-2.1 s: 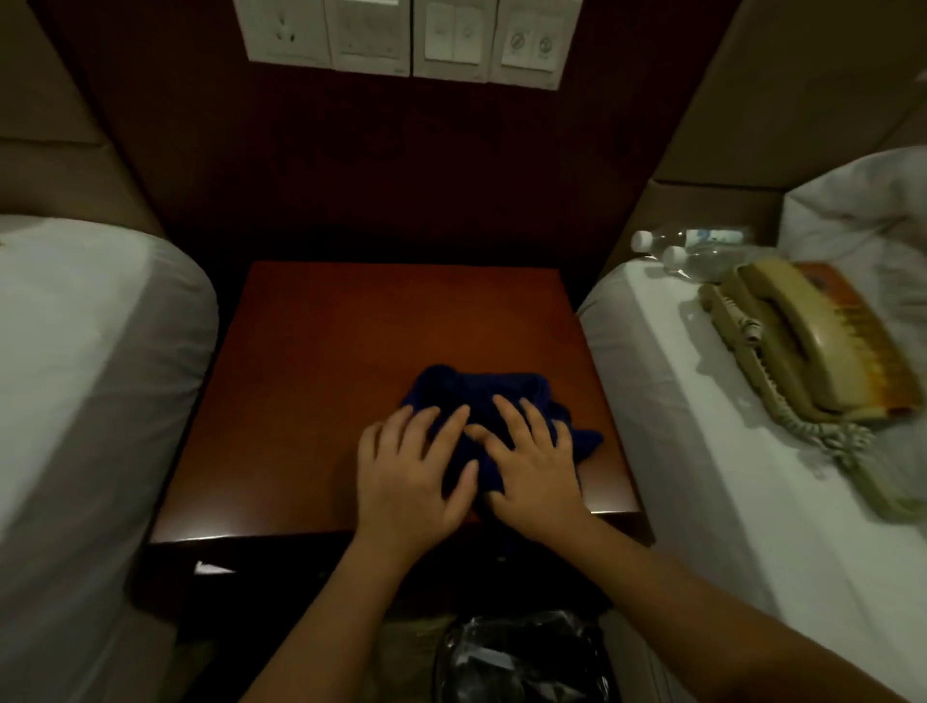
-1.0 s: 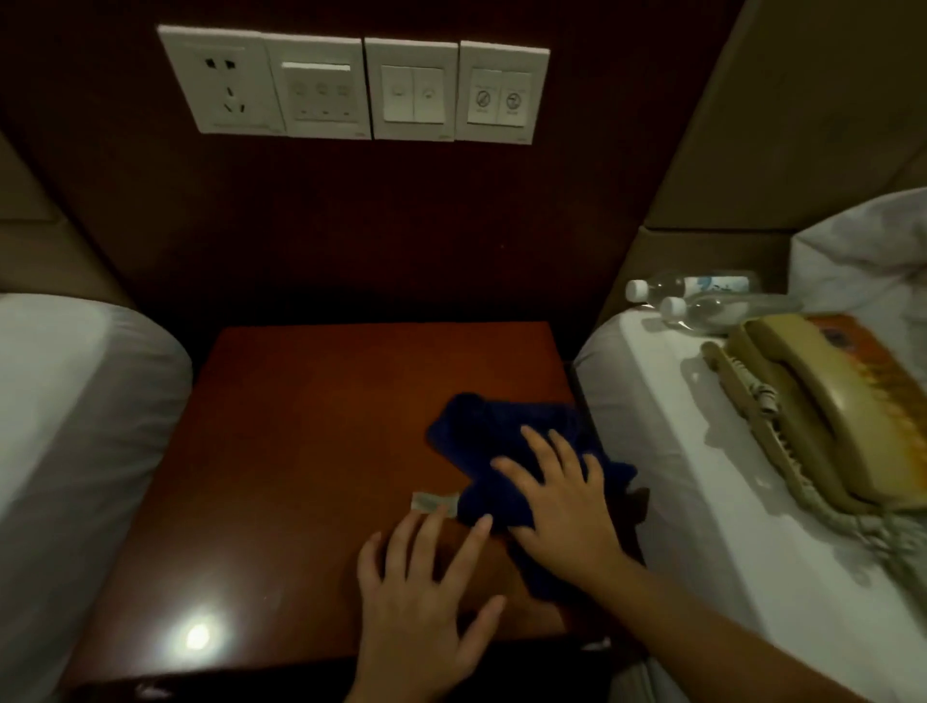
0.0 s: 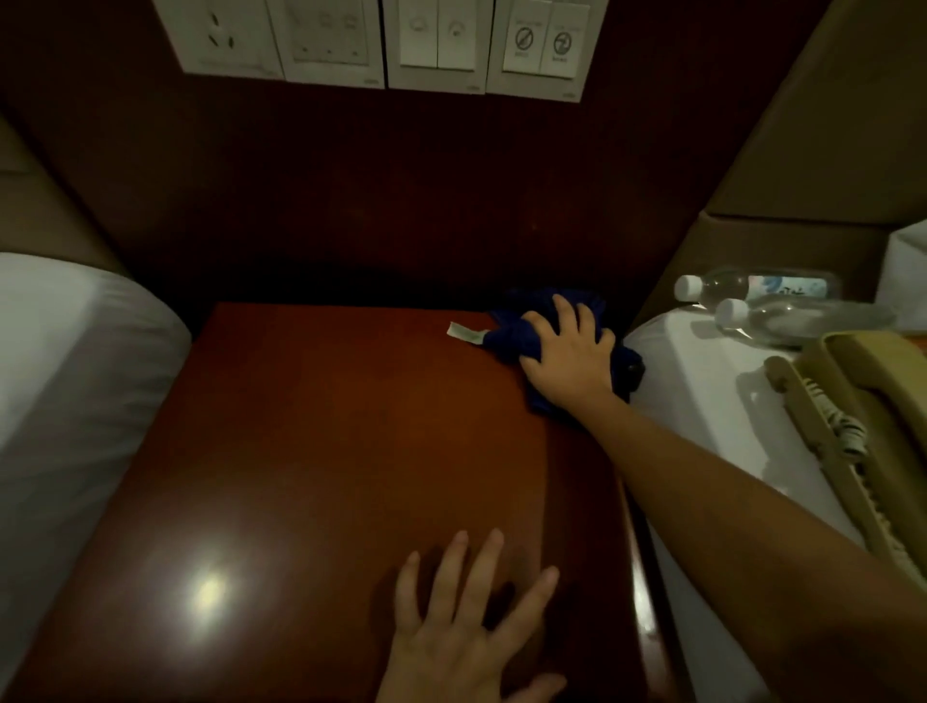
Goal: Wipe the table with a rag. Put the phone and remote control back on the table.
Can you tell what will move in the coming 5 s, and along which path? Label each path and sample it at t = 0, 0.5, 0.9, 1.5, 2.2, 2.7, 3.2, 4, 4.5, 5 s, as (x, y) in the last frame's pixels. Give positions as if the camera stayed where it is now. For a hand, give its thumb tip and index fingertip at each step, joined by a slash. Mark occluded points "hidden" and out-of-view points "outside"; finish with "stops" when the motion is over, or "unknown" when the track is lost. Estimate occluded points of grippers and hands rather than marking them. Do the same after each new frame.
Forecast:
blue rag: (558, 345) (563, 538) (561, 653) outside outside outside hidden hidden hidden hidden
beige and orange telephone: (872, 435) (872, 435) (872, 435) (872, 435) (872, 435) (872, 435) (872, 435) (872, 435) (911, 422) (869, 440)
left hand: (555, 669)/(534, 550) (552, 662)/(515, 540) (536, 697)/(545, 568) outside outside outside outside outside outside outside
right hand: (522, 353)/(530, 311) (544, 619)/(542, 537) outside/(568, 586) outside outside outside outside outside outside outside/(900, 462)

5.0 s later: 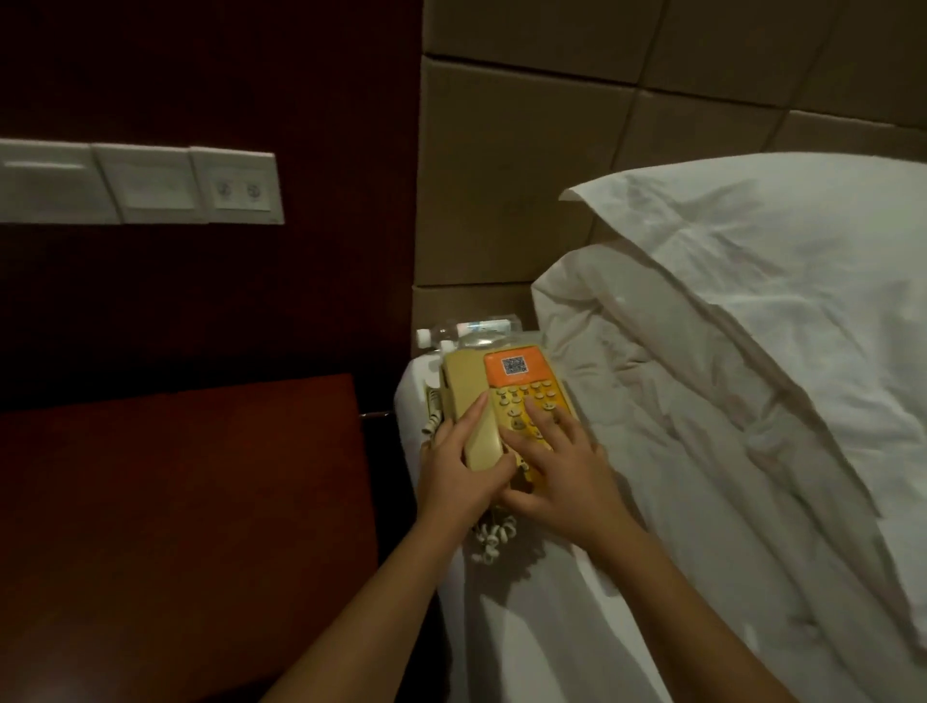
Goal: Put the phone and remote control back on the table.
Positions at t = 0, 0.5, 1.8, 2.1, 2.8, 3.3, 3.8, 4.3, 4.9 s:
beige and orange telephone: (501, 413) (160, 484) (26, 460) (7, 475) stops
beige remote control: (614, 534) (614, 534) (614, 534) (614, 534) (601, 506) (327, 392) (312, 401) (317, 413) (317, 413)
white remote control: hidden (525, 423) (525, 423) (525, 423) (525, 423) (525, 423) (525, 423) (544, 430) (448, 408)
left hand: (515, 454)/(488, 387) (105, 534)/(111, 456) outside (136, 600)/(158, 559) (197, 616)/(191, 596) (190, 614)/(197, 602) (194, 604)/(206, 585) (190, 606)/(196, 592) (181, 609)/(192, 606)
right hand: (499, 487)/(498, 419) (16, 650)/(138, 491) outside/(20, 514) (265, 548)/(293, 504) (606, 544)/(620, 477) (298, 413)/(341, 393) (294, 414)/(333, 387) (494, 431)/(520, 404) (424, 428)/(457, 391)

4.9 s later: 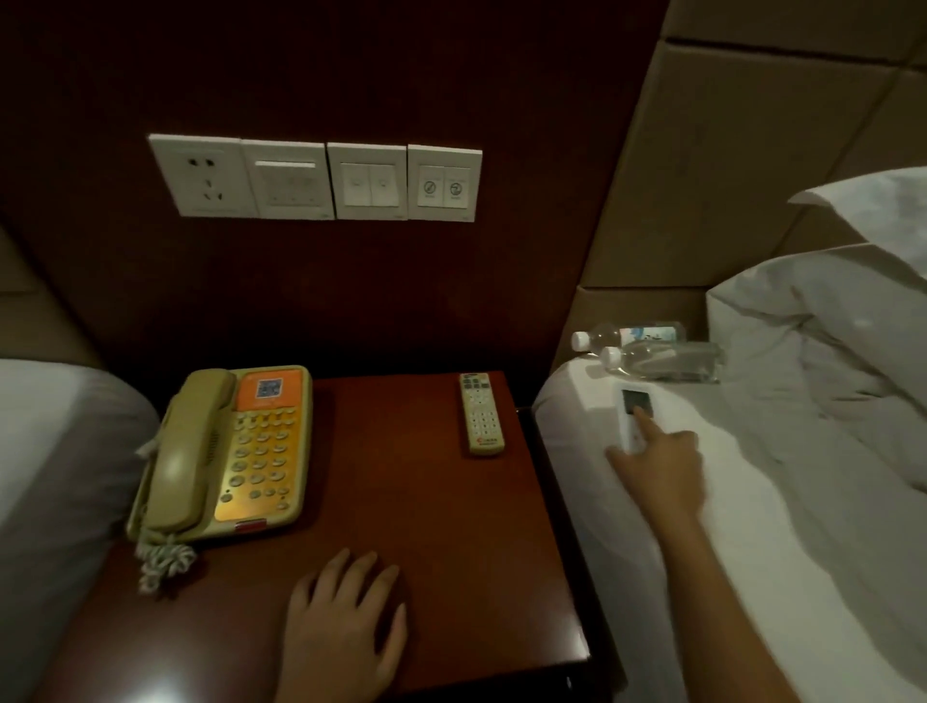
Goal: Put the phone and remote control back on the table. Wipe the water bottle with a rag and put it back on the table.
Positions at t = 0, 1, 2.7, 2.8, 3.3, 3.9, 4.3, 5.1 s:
white remote control: (640, 428) (432, 410) stops
clear water bottle: (663, 361) (663, 361) (663, 361) (663, 361) (654, 358) (558, 471) (479, 527) outside
left hand: (399, 601)/(391, 593) (403, 620)/(399, 583) (408, 599)/(392, 615) (420, 590)/(408, 590) (283, 575)/(297, 555) (395, 624)/(392, 595) (396, 621)/(391, 588) outside
right hand: (607, 444)/(639, 407) (412, 429)/(444, 407) (599, 455)/(611, 427) (638, 448)/(648, 418) (662, 376)/(660, 337) (532, 498)/(540, 433) (447, 553)/(479, 478) outside

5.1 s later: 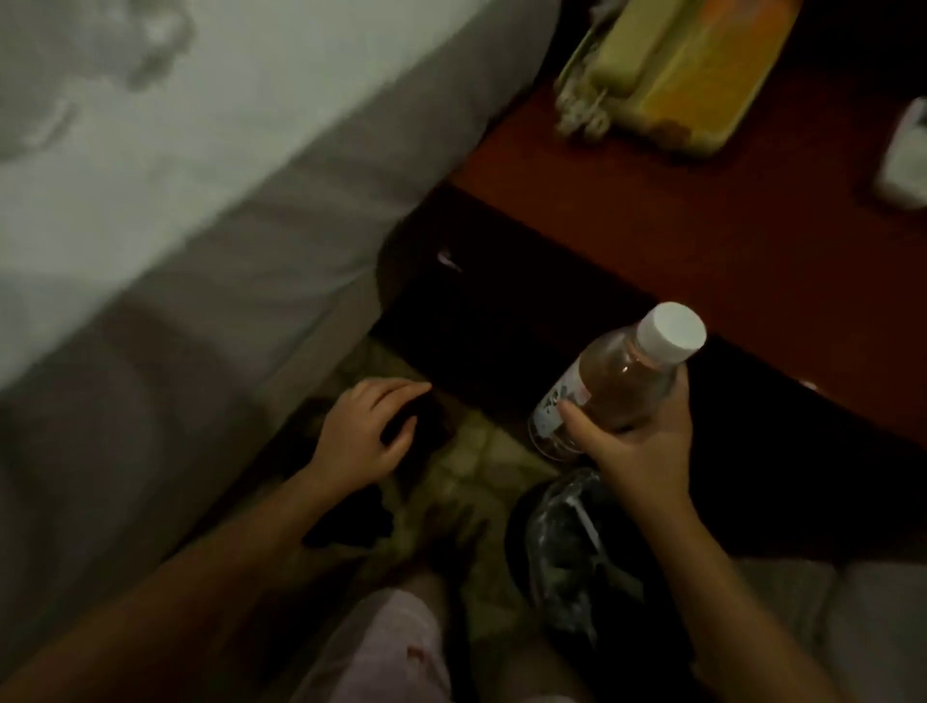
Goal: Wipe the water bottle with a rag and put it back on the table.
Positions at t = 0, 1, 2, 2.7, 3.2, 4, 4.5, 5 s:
clear water bottle: (608, 388) (506, 409) outside outside outside outside outside outside
dark brown rag: (417, 432) (415, 422) outside outside outside (904, 198) (878, 210) (878, 223)
left hand: (417, 415)/(426, 382) (407, 408)/(401, 394) outside outside outside outside outside/(926, 80) outside/(923, 105)
right hand: (557, 408)/(624, 335) (475, 427)/(520, 376) outside outside outside outside outside outside

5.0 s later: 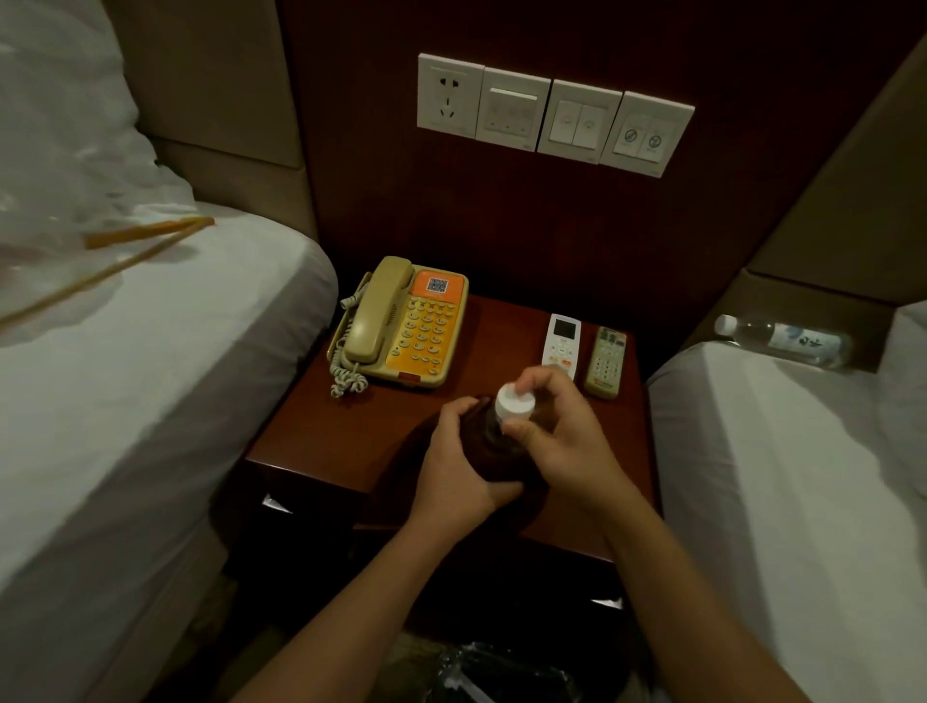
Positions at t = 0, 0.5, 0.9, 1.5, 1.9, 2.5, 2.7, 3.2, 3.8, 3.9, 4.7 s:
clear water bottle: (503, 435) (511, 430) (512, 421) (551, 389) (545, 310) (528, 272) (526, 276) (516, 275) stops
dark brown rag: (485, 467) (490, 460) (493, 454) (494, 462) (505, 452) (495, 438) (497, 436) (495, 436) (499, 437) (504, 438) (564, 458)
left hand: (526, 481)/(482, 401) (539, 472)/(487, 392) (537, 465)/(483, 389) (553, 466)/(494, 413) (539, 465)/(506, 411) (522, 452)/(493, 392) (525, 449)/(494, 390) (533, 447)/(494, 388) (528, 444)/(494, 389) (527, 443)/(493, 388) (631, 487)/(597, 427)
right hand: (499, 420)/(507, 388) (521, 416)/(503, 373) (510, 415)/(498, 365) (567, 345)/(584, 308) (562, 244)/(593, 222) (531, 227)/(553, 212) (525, 230)/(547, 215) (515, 233)/(538, 218) (531, 269)/(563, 241) (544, 278)/(573, 254) (724, 349)/(761, 327)

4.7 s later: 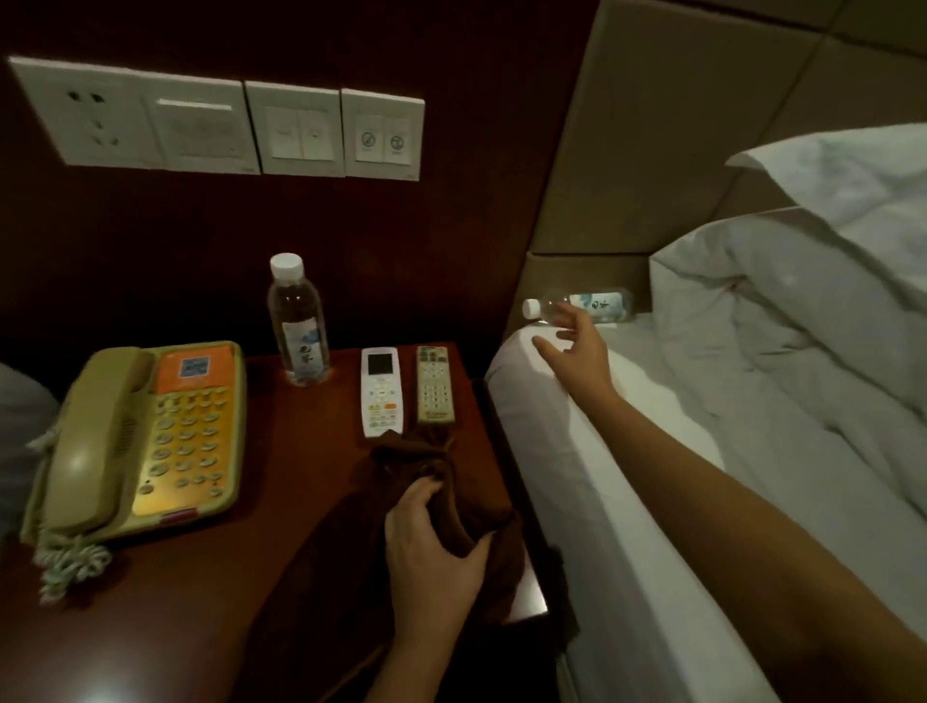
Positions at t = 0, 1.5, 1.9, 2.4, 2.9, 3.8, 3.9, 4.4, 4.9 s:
clear water bottle: (582, 307) (529, 396) (469, 470) (352, 522) (270, 529) (274, 504) (276, 504) (288, 490) (290, 494)
dark brown rag: (413, 529) (423, 529) (386, 550) (285, 624) (240, 568) (264, 550) (263, 551) (275, 534) (273, 526)
left hand: (492, 528)/(438, 475) (488, 523)/(445, 468) (479, 536)/(413, 478) (404, 546)/(312, 504) (331, 528)/(220, 481) (339, 500)/(264, 452) (341, 504)/(266, 456) (358, 500)/(281, 451) (347, 491)/(282, 451)
right hand: (533, 338)/(557, 305) (550, 356)/(558, 335) (471, 436)/(473, 400) (344, 505)/(340, 459) (257, 507)/(263, 455) (291, 485)/(217, 466) (285, 487)/(224, 460) (310, 479)/(239, 449) (273, 482)/(282, 433)

